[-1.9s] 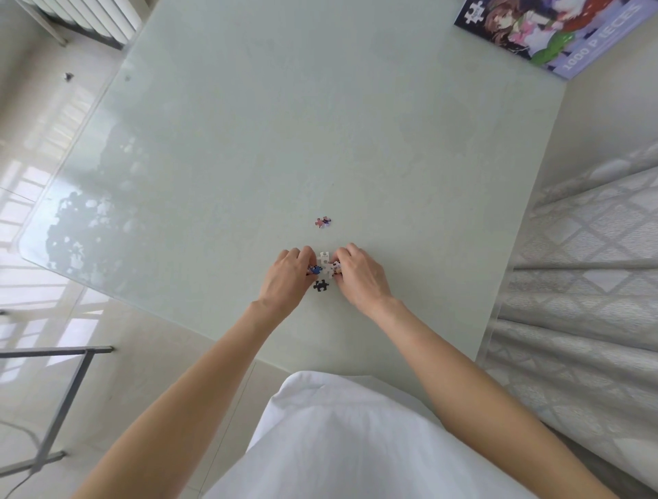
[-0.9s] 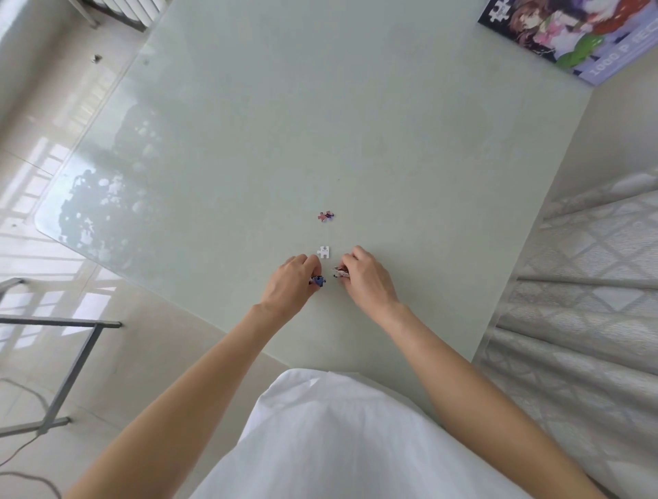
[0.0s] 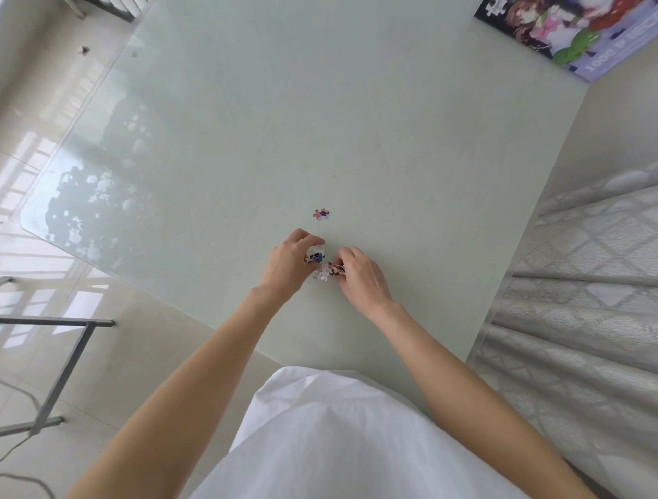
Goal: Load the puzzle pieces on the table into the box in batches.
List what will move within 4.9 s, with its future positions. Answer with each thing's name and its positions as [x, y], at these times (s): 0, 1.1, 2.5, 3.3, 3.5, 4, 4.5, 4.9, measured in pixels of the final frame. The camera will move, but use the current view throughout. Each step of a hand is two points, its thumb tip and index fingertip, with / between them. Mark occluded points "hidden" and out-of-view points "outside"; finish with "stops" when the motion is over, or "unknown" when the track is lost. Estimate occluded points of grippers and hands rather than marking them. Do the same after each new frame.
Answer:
bunch of dark blue puzzle pieces: [315, 257] [312, 278] outside hidden hidden hidden hidden hidden
bunch of multicolored puzzle pieces: [335, 269] [324, 212] outside hidden hidden hidden hidden hidden
white puzzle pieces: [318, 250] [318, 250] [318, 250] [318, 250] [318, 250] [318, 250] [328, 269] [328, 273]
blue-purple puzzle piece: [324, 213] [324, 213] [324, 213] [324, 213] [324, 213] [324, 213] [355, 231] [360, 244]
left hand: [318, 263]/[322, 243] [313, 281]/[308, 268] outside outside outside [349, 216]/[350, 202] [332, 270]/[329, 252] [328, 274]/[328, 261]
right hand: [342, 271]/[339, 262] [322, 217]/[326, 206] outside outside outside [402, 209]/[389, 197] [360, 227]/[362, 221] [364, 244]/[366, 240]

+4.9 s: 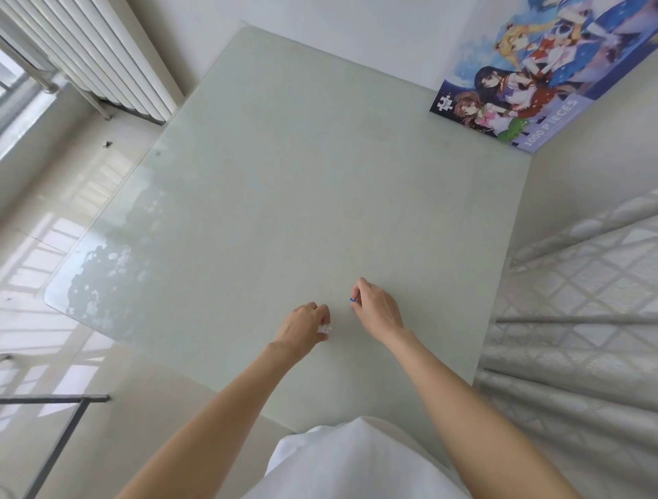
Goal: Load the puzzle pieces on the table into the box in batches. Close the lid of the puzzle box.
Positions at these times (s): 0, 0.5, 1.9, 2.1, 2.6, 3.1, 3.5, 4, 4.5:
purple jigsaw puzzle box: [537, 64] [537, 64] [537, 64] [537, 64] [537, 64] [511, 69] [478, 107] [482, 107] [476, 108]
white puzzle pieces: [325, 328] [325, 330] outside outside hidden hidden hidden hidden hidden
blue-purple puzzle piece: [355, 299] [355, 312] outside outside hidden hidden hidden hidden hidden
left hand: [325, 329]/[325, 318] [326, 328]/[326, 321] outside outside outside outside outside outside outside
right hand: [356, 300]/[357, 295] [356, 313]/[356, 306] outside outside outside outside outside outside outside

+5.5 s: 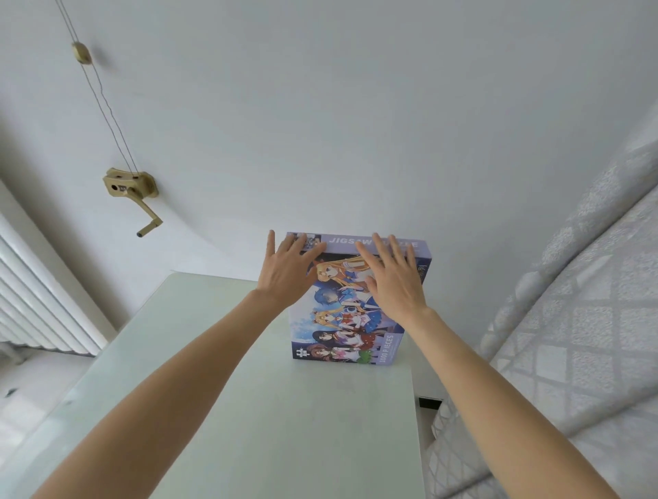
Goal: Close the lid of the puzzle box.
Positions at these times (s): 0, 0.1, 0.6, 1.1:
purple jigsaw puzzle box: [352, 300] [350, 301] [348, 319] [321, 427]
left hand: [318, 261]/[323, 238] [318, 264]/[324, 243] [303, 274]/[300, 269] [238, 408]/[241, 407]
right hand: [369, 275]/[361, 242] [377, 280]/[363, 251] [403, 287]/[411, 267] [382, 453]/[381, 427]

